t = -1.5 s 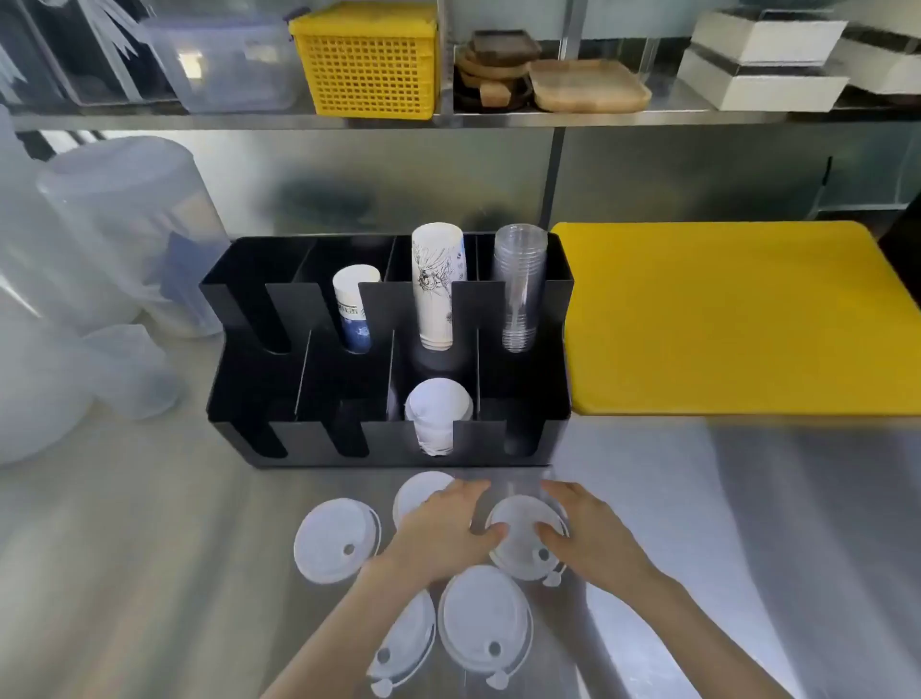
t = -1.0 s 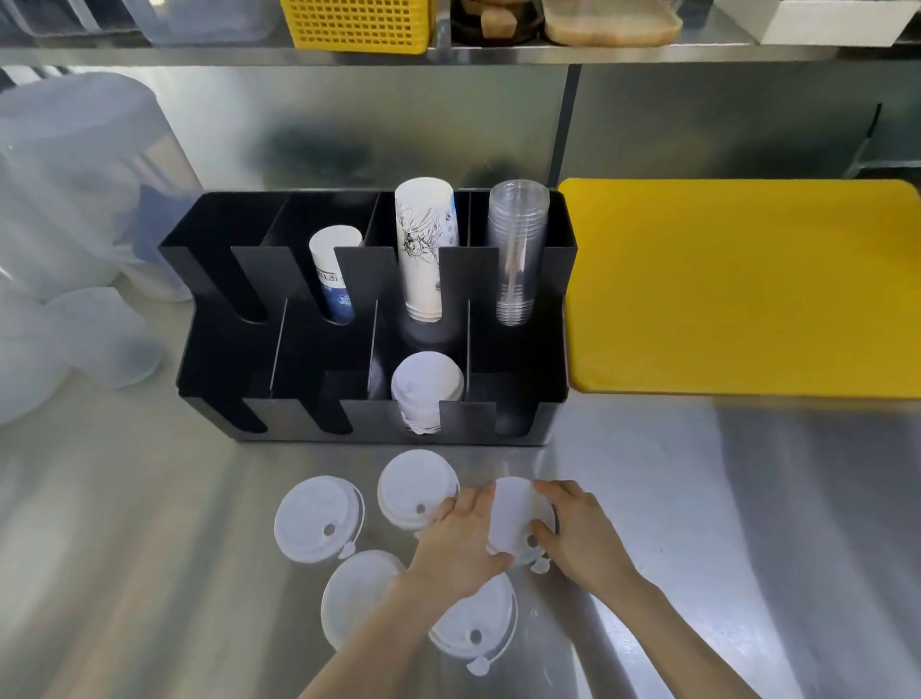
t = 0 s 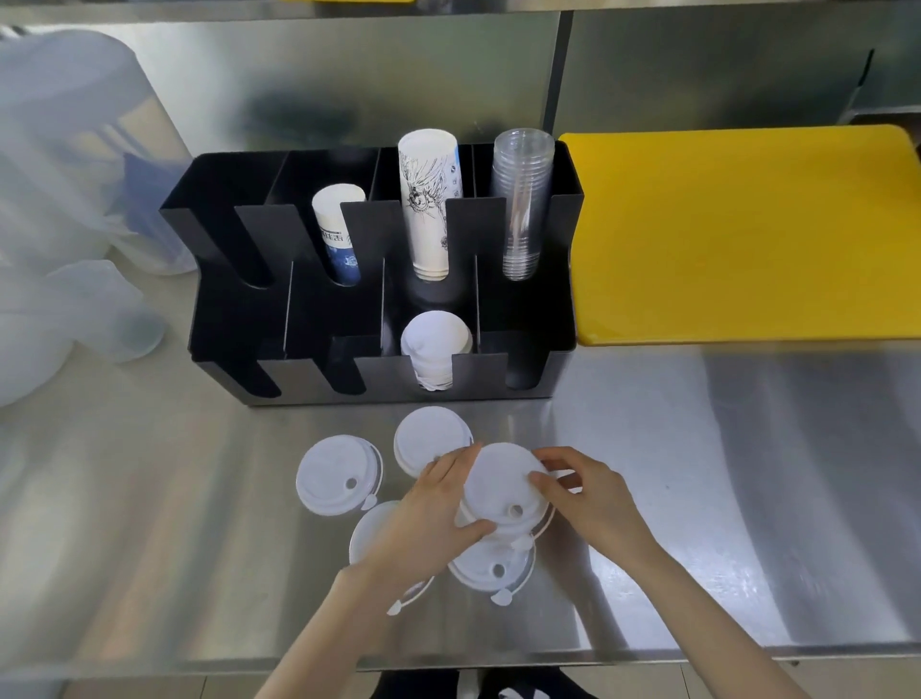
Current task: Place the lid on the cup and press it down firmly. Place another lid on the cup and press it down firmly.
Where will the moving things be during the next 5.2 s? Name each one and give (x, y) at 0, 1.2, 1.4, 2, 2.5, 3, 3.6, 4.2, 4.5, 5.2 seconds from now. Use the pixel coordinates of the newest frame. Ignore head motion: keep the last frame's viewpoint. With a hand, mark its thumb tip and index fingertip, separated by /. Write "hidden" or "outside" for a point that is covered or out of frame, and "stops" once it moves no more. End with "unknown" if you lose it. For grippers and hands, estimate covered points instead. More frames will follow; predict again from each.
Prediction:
white plastic cup lid: (505, 486) (481, 553) (479, 556) (429, 595) (429, 595) (429, 595) hidden hidden hidden hidden
white plastic cup lid: (386, 546) (386, 546) (386, 546) (390, 552) (388, 551) (405, 528) (478, 545) (491, 538) (486, 542) (473, 528)
left hand: (493, 513)/(480, 432) (481, 560)/(465, 488) (482, 564)/(467, 487) (401, 570)/(365, 505) (392, 577)/(361, 511) (395, 551)/(365, 496) (444, 554)/(440, 545) (464, 559)/(454, 533) (457, 556)/(448, 526) (470, 568)/(438, 498)
right hand: (529, 472)/(526, 456) (516, 532)/(509, 499) (516, 524)/(510, 494) (426, 527)/(420, 488) (415, 534)/(406, 497) (437, 509)/(428, 481) (503, 519)/(494, 503) (514, 515)/(503, 495) (508, 521)/(498, 499) (491, 541)/(495, 488)

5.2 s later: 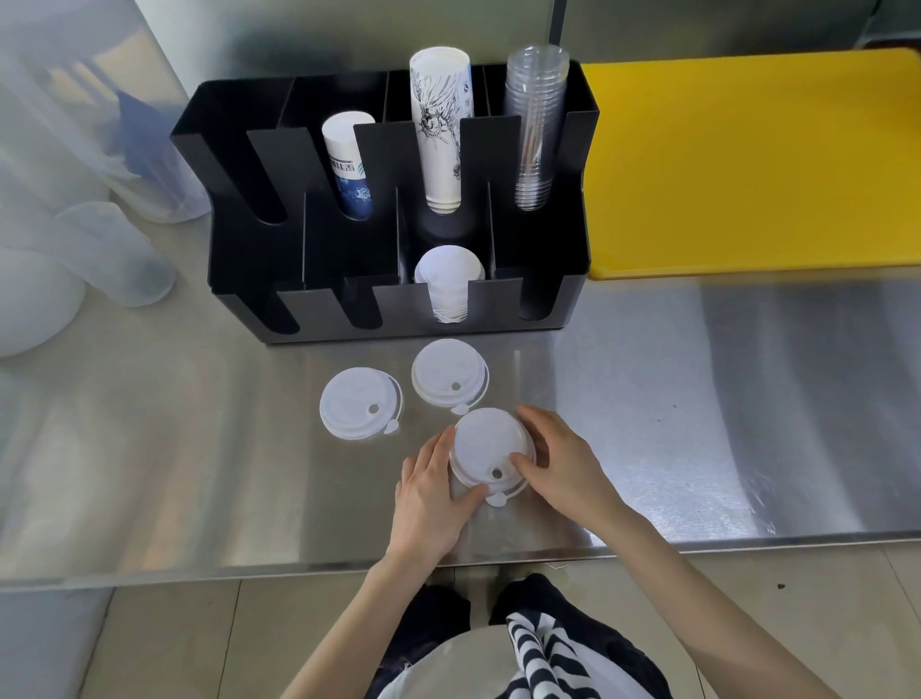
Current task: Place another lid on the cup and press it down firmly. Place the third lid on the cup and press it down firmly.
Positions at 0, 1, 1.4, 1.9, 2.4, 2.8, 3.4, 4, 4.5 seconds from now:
white plastic cup lid: (450, 373) (450, 373) (450, 369) (450, 363) (479, 392) (485, 426) (488, 449) stops
left hand: (491, 478)/(458, 419) (449, 405)/(427, 358) (449, 386)/(425, 334) (454, 384)/(427, 332) (481, 417)/(448, 358) (459, 431)/(457, 404) (451, 441)/(456, 415) (454, 438)/(456, 415) (456, 446)/(455, 421)
right hand: (510, 454)/(512, 408) (484, 389)/(481, 356) (468, 374)/(469, 347) (472, 360)/(471, 337) (502, 372)/(496, 362) (510, 403)/(504, 390) (511, 426)/(512, 413) (509, 431)/(513, 418) (504, 437)/(506, 415)

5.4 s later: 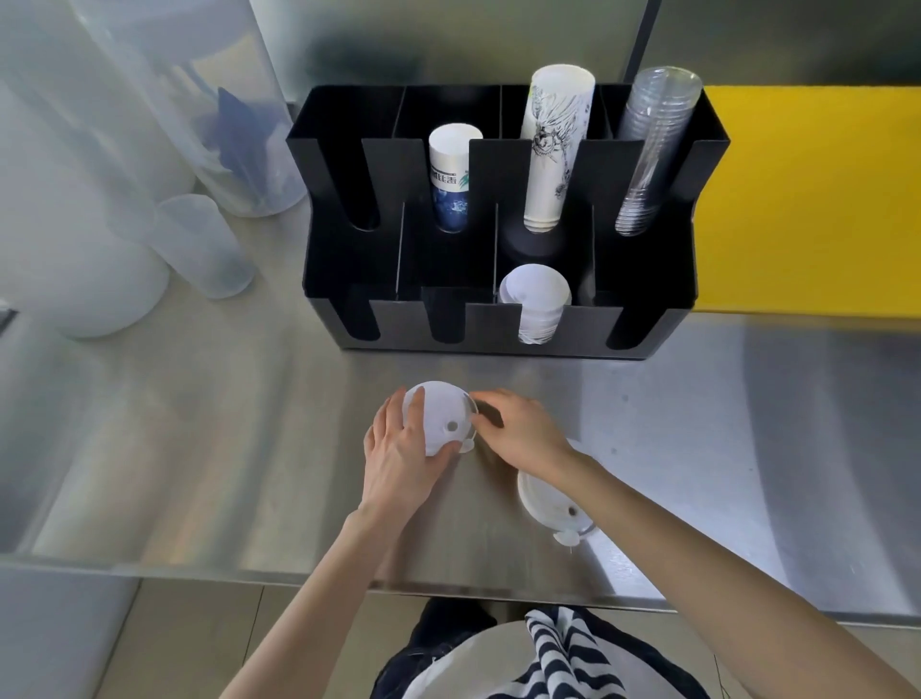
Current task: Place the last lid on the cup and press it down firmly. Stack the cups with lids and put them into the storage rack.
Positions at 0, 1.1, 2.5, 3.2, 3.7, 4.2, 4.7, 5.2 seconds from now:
white plastic cup lid: (439, 417) (511, 429) (565, 478) (561, 480) (562, 475) (553, 450) (551, 440) (552, 406)
left hand: (454, 438)/(416, 384) (512, 465)/(480, 399) (539, 478)/(540, 448) (536, 478)/(531, 478) (538, 473)/(531, 463) (525, 451)/(518, 443) (523, 444)/(514, 434) (547, 440)/(514, 374)
right hand: (473, 410)/(465, 393) (547, 412)/(541, 400) (604, 470)/(602, 454) (605, 469)/(595, 465) (608, 468)/(598, 462) (584, 476)/(574, 486) (562, 490)/(549, 511) (560, 453)/(549, 476)

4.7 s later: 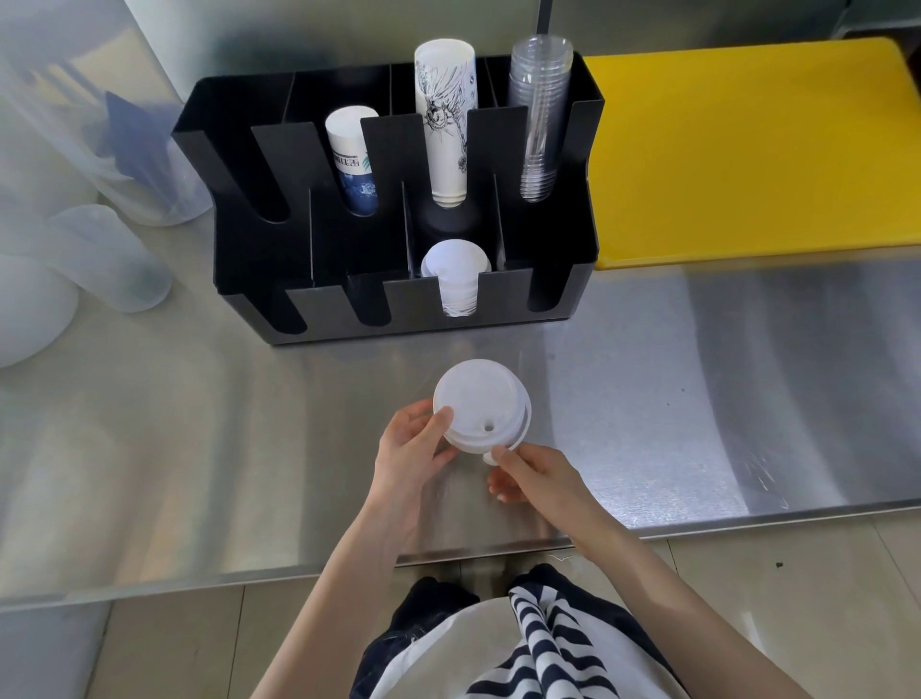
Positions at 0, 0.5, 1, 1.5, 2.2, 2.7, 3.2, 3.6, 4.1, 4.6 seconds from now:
white plastic cup lid: (481, 402) (475, 369) (449, 274) (435, 238) (448, 233) (449, 236) (456, 226) (454, 231) (455, 244) (455, 250)
left hand: (450, 408)/(443, 401) (470, 400)/(434, 343) (445, 317)/(407, 248) (428, 272)/(397, 202) (441, 263)/(418, 196) (440, 263)/(423, 196) (443, 256)/(433, 186) (452, 261)/(426, 186) (462, 265)/(432, 201) (462, 269)/(431, 207)
right hand: (491, 446)/(483, 467) (485, 411)/(476, 434) (462, 320)/(451, 343) (443, 278)/(433, 298) (453, 273)/(441, 290) (454, 277)/(433, 287) (456, 270)/(435, 280) (454, 272)/(435, 287) (450, 284)/(442, 299) (447, 286)/(442, 303)

